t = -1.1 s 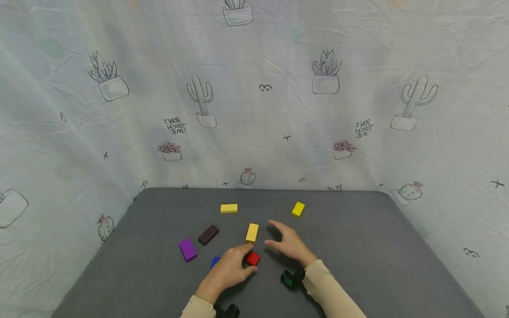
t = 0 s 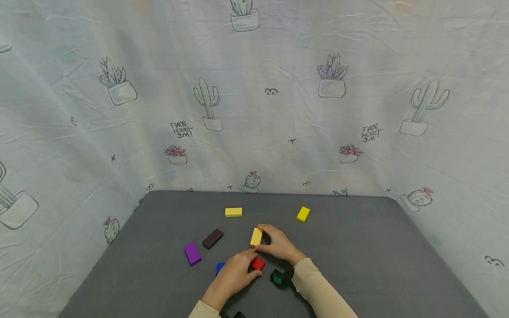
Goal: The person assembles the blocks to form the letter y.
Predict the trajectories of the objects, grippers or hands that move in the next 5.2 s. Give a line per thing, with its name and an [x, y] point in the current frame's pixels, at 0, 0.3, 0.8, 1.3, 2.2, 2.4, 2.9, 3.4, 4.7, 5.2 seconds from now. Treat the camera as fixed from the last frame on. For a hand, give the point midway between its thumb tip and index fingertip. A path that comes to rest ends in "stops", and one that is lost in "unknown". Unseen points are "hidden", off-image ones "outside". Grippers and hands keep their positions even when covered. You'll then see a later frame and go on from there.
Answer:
yellow rectangular block: [256, 238] [257, 238] [259, 237] [261, 235] [283, 231] [287, 231] [294, 229] [298, 227] hidden [298, 226]
small red block: [258, 264] [258, 264] [258, 260] [259, 259] [267, 254] [270, 252] [274, 250] [274, 252] [277, 253] [280, 253]
left hand: [258, 267] [258, 267] [257, 264] [258, 263] [267, 256] [270, 254] [275, 254] [275, 255] [278, 256] [281, 257]
right hand: [253, 238] [253, 238] [255, 238] [258, 236] [281, 232] [285, 231] [293, 230] [297, 228] unknown

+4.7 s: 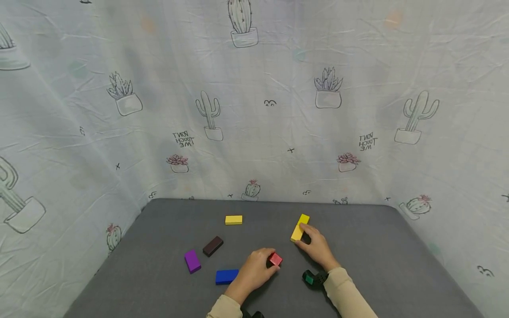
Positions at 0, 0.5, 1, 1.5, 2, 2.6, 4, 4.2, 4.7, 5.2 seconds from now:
small red block: [275, 260] [278, 260] [281, 260] [284, 254] [285, 251] [289, 248] [292, 243] stops
left hand: [276, 263] [279, 263] [282, 263] [285, 257] [286, 254] [290, 249] [293, 247] stops

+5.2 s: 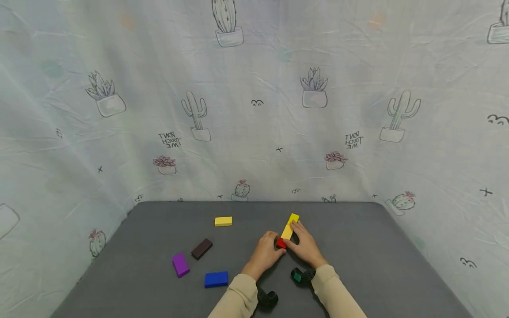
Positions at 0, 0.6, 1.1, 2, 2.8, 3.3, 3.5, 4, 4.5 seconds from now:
left hand: [280, 245] [269, 239] [246, 236] [224, 259] [207, 275] [207, 279] [208, 281] [209, 282] [212, 284]

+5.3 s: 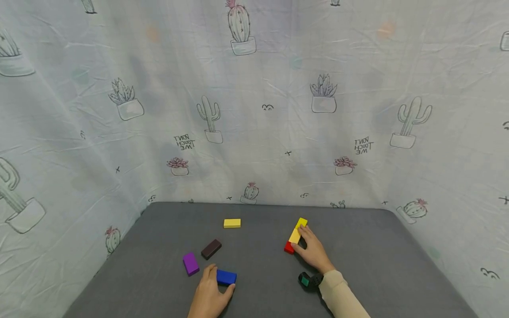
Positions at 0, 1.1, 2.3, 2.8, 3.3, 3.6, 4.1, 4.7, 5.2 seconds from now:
blue rectangular block: [226, 278] [223, 272] [237, 262] [245, 257] [253, 252] [256, 250] [263, 244] [269, 241] [275, 242]
left hand: [222, 280] [220, 273] [235, 263] [243, 258] [251, 253] [254, 251] [261, 245] [266, 241] [272, 243]

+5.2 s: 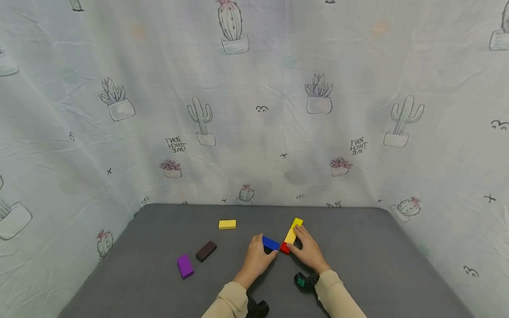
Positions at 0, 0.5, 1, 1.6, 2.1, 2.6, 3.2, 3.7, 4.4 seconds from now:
left hand: [268, 245] [269, 244] [270, 242] [271, 242] [272, 243] [271, 242] [267, 241] [259, 237] [243, 231]

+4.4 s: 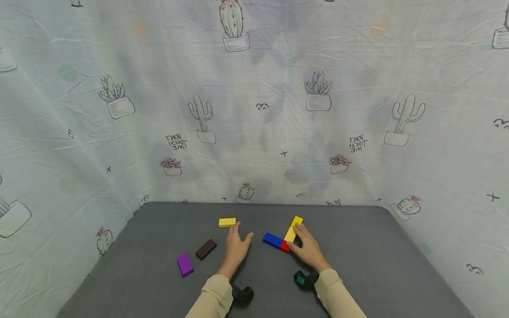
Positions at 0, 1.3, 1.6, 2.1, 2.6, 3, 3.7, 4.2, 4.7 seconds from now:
left hand: [243, 229] [224, 223] [225, 222] [225, 222] [225, 222] [224, 223] [228, 223] [230, 223] [234, 224]

